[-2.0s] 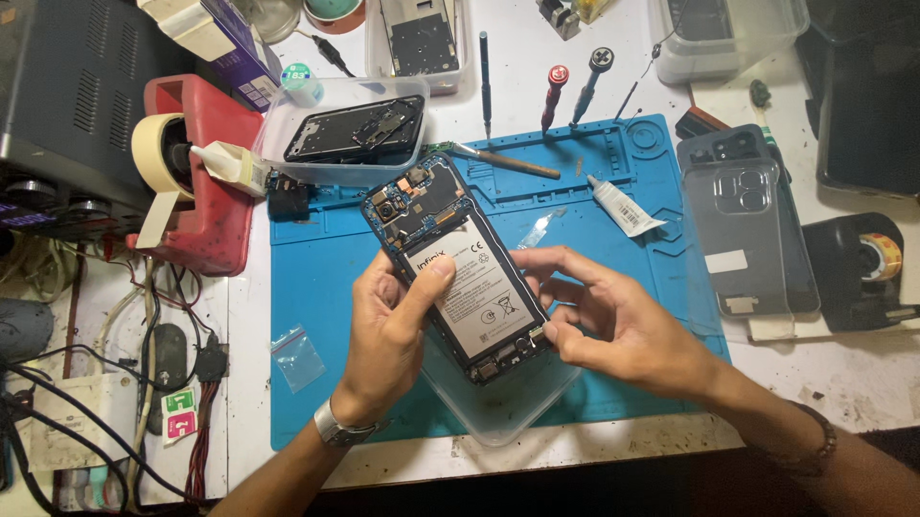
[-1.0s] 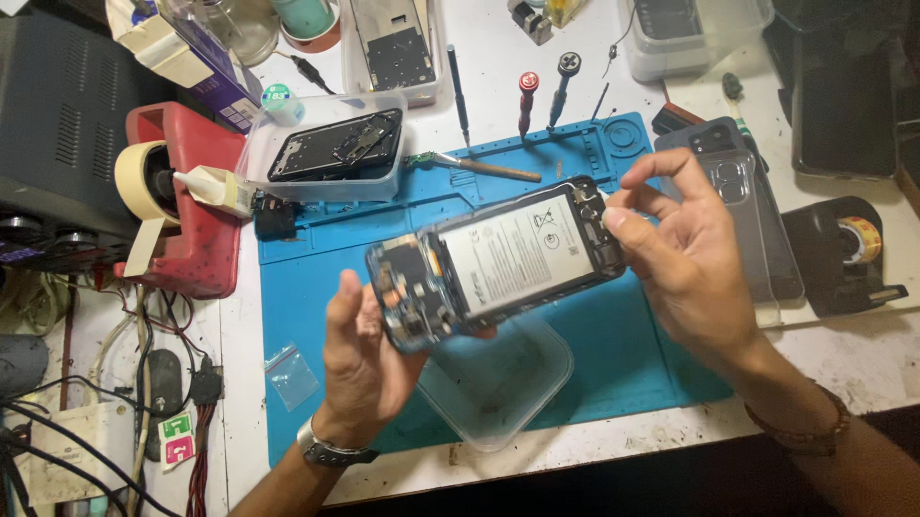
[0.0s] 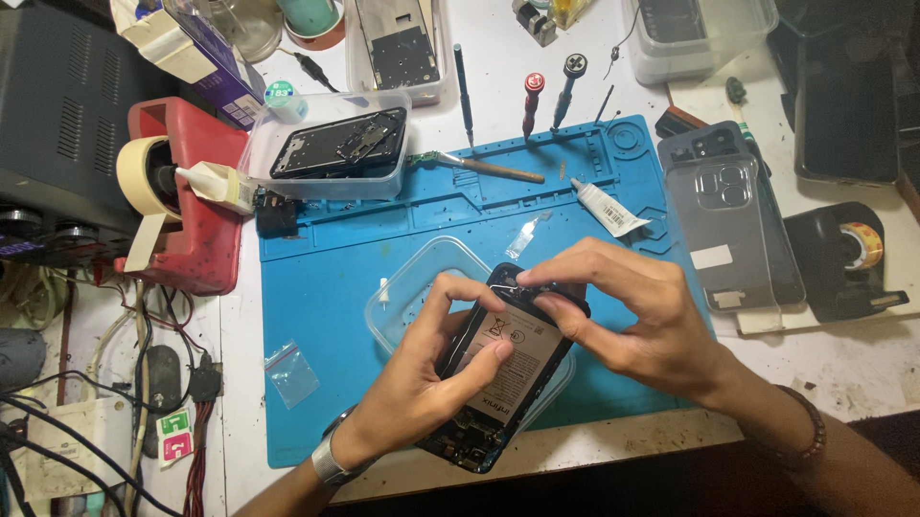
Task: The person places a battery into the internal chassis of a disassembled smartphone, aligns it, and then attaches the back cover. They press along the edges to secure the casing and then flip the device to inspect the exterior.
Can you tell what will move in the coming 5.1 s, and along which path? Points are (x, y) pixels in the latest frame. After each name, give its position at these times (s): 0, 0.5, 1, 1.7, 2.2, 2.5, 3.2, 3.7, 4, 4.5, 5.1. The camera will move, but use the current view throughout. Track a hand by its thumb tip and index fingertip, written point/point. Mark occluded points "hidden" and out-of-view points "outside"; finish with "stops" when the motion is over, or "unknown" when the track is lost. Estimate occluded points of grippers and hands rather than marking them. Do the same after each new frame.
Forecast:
opened smartphone with battery: (502, 368) (500, 369) (501, 368) (497, 372) (498, 377) (489, 381) (476, 402) (476, 414) (475, 413) (469, 416) (470, 423)
left hand: (502, 346)/(496, 313) (504, 347)/(497, 311) (507, 347)/(500, 308) (506, 352)/(505, 312) (514, 359)/(516, 323) (510, 361)/(512, 324) (506, 378)/(516, 345) (508, 379)/(513, 342) (508, 379)/(513, 342) (503, 387)/(515, 350) (496, 403)/(516, 331)
right hand: (542, 302)/(524, 283) (538, 305)/(522, 298) (541, 298)/(533, 297) (536, 299)/(525, 295) (531, 308)/(531, 304) (531, 313)/(531, 310) (536, 343)/(542, 332) (538, 342)/(538, 324) (537, 341)/(543, 323) (540, 351)/(540, 329) (555, 310)/(542, 301)

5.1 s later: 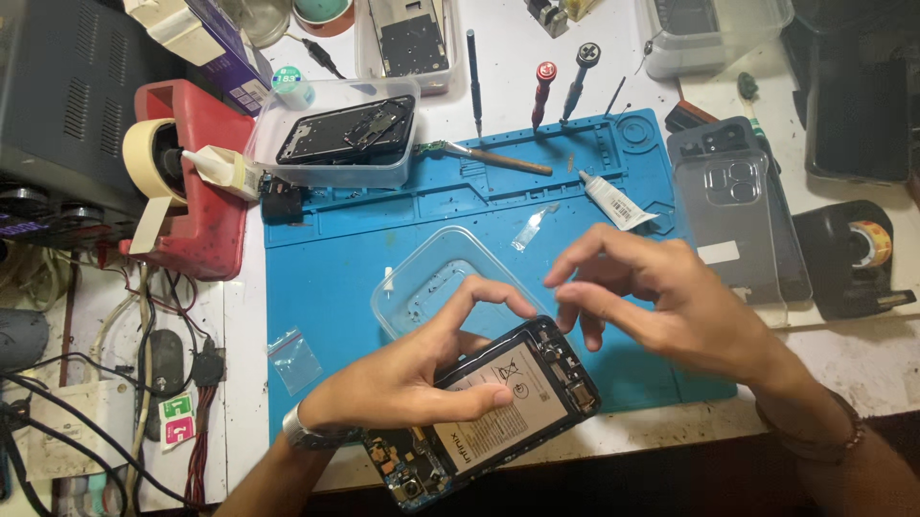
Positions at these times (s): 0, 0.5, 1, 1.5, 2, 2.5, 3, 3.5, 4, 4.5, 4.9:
opened smartphone with battery: (480, 412) (481, 404) (487, 414) (486, 413) (487, 414) (475, 211) (451, 238) (454, 243) (461, 249) (473, 254) (456, 240)
left hand: (507, 393)/(527, 321) (512, 388)/(535, 296) (516, 403)/(544, 303) (520, 395)/(550, 294) (523, 397)/(555, 300) (342, 270)/(465, 217) (471, 290)/(477, 270) (477, 300)/(479, 276) (480, 301)/(484, 275) (483, 300)/(492, 264) (480, 294)/(482, 277)
right hand: (567, 302)/(554, 292) (538, 328)/(521, 320) (551, 346)/(535, 330) (545, 346)/(533, 333) (542, 349)/(515, 345) (582, 262)/(589, 238) (551, 295)/(546, 291) (545, 307)/(550, 303) (544, 317)/(555, 316) (546, 315)/(561, 322) (550, 302)/(554, 297)

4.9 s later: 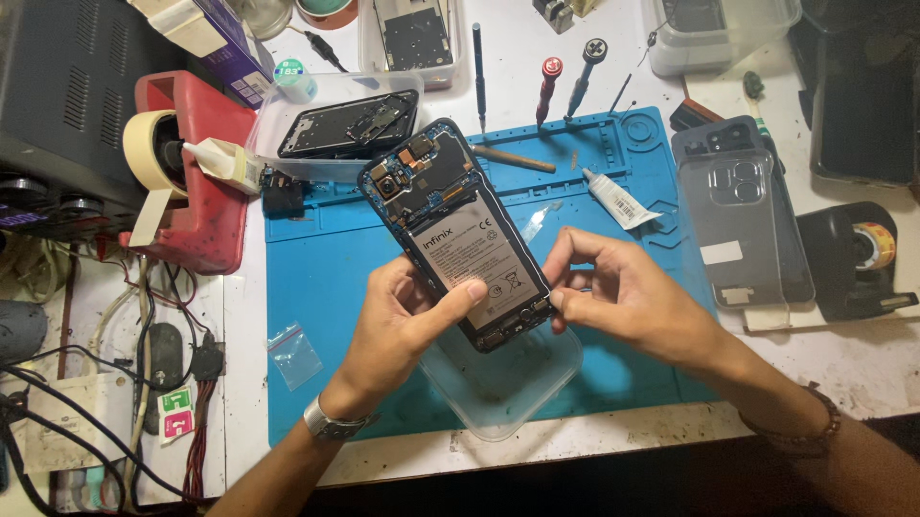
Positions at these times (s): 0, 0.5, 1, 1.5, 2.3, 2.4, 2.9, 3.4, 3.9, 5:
opened smartphone with battery: (456, 234) (453, 233) (454, 236) (451, 237) (425, 219) (392, 209) (335, 185) (400, 212) (484, 296) (496, 334)
empty clear plastic tub: (484, 337) (484, 337) (484, 337) (484, 337) (484, 337) (484, 337) (528, 269) (566, 269) stops
left hand: (479, 288)/(482, 271) (476, 288)/(481, 258) (479, 293)/(481, 262) (475, 283)/(480, 252) (442, 268)/(445, 230) (402, 253)/(402, 214) (335, 221)/(331, 176) (398, 235)/(404, 206) (476, 290)/(492, 311) (501, 317)/(470, 359)
right hand: (549, 297)/(554, 292) (551, 294)/(559, 285) (550, 295)/(559, 285) (551, 281)/(549, 279) (585, 233)/(581, 219) (576, 239)/(633, 270) (578, 256)/(566, 242) (629, 193)/(628, 162) (570, 281)/(549, 239) (534, 310)/(508, 297)

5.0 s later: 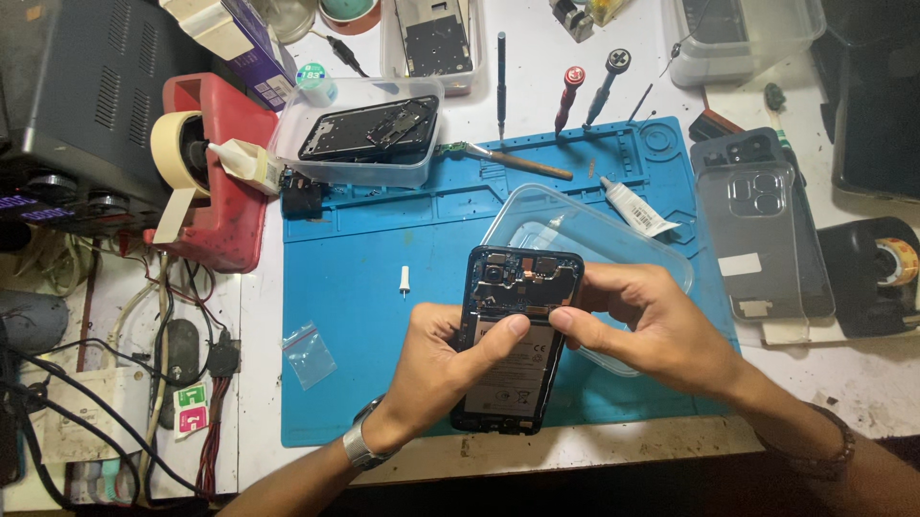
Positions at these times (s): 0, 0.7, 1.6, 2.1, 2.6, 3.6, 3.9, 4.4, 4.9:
opened smartphone with battery: (515, 340) (534, 342) (530, 340) (539, 336) (483, 300) (401, 234) (399, 239) (407, 240) (411, 239)
translucent gray phone back cover with white sticker: (750, 241) (750, 241) (750, 241) (750, 241) (750, 241) (750, 241) (750, 241) (734, 219) (728, 205)
left hand: (520, 323)/(488, 364) (523, 317)/(544, 337) (514, 323)/(536, 338) (514, 312)/(533, 340) (450, 248)/(488, 287) (401, 232)/(395, 204) (398, 241)/(397, 209) (407, 240)/(404, 211) (411, 239)/(412, 208)
right hand: (554, 317)/(527, 304) (565, 299)/(528, 277) (565, 299)/(548, 308) (566, 290)/(562, 309) (586, 264)/(584, 224) (692, 302)/(774, 246) (705, 285)/(774, 232) (697, 268)/(782, 204) (696, 286)/(747, 208)

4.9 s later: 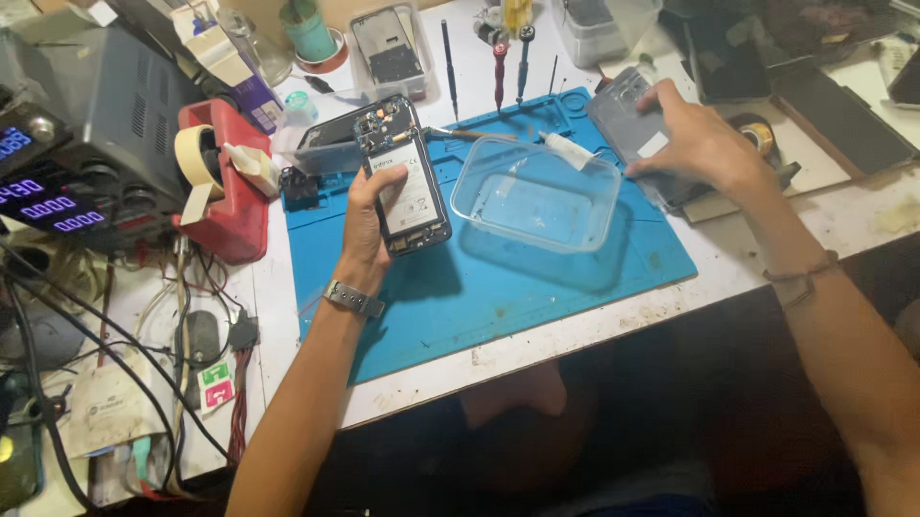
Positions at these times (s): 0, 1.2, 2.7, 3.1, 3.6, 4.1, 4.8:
opened smartphone with battery: (402, 175) (415, 152) (468, 182) (453, 172) (469, 184) (456, 157) (440, 136)
black phone rear housing frame: (661, 148) (672, 141) (479, 204) (461, 192) (474, 200) (463, 187) (443, 167)
translucent gray phone back cover with white sticker: (635, 124) (609, 120) stops
left hand: (403, 169)/(399, 155) (374, 138)/(439, 123) (450, 193)/(490, 144) (432, 179)/(471, 133) (450, 195)/(488, 156) (410, 161)/(487, 137) (437, 160)/(432, 123)
right hand: (627, 178)/(645, 114) (653, 198)/(688, 135) (491, 283)/(521, 212) (540, 327)/(572, 288) (520, 291)/(554, 261) (515, 210)/(490, 205) (455, 138)/(440, 71)

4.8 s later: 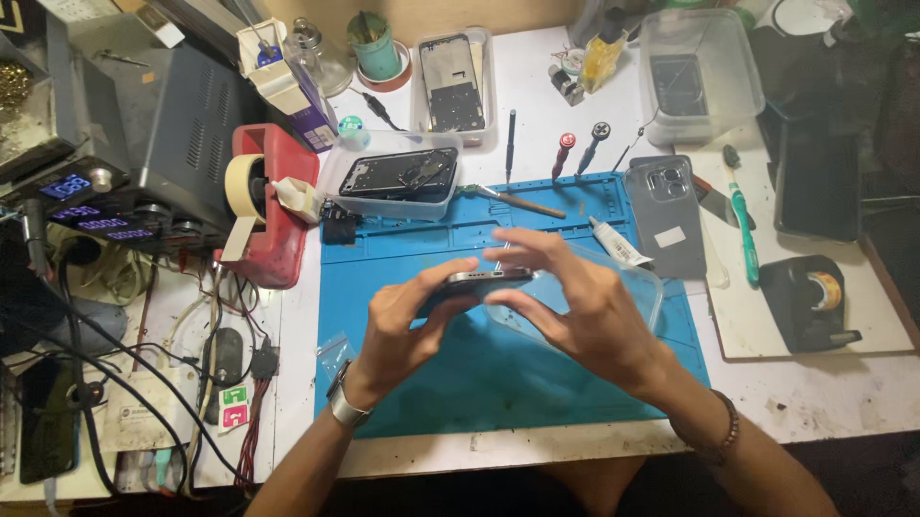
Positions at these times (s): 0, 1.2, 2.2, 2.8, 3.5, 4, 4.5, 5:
opened smartphone with battery: (477, 287) (503, 277) (528, 286) (508, 281) (531, 319) (535, 305) (540, 274) (531, 284)
empty clear plastic tub: (578, 294) (716, 232) (712, 222) stops
black phone rear housing frame: (477, 280) (503, 271) (528, 281) (508, 280) (531, 317) (535, 303) (539, 270) (531, 280)
left hand: (470, 297)/(473, 267) (496, 270)/(482, 251) (514, 294)/(501, 257) (476, 246)/(463, 219) (518, 280)/(526, 272) (531, 316)/(539, 297) (520, 290)/(532, 259) (513, 300)/(510, 294)
right hand: (492, 296)/(490, 234) (566, 271)/(557, 210) (558, 280)/(564, 244) (545, 273)/(530, 251) (555, 277)/(555, 268) (549, 310)/(548, 288) (588, 271)/(589, 258) (548, 285)/(535, 273)

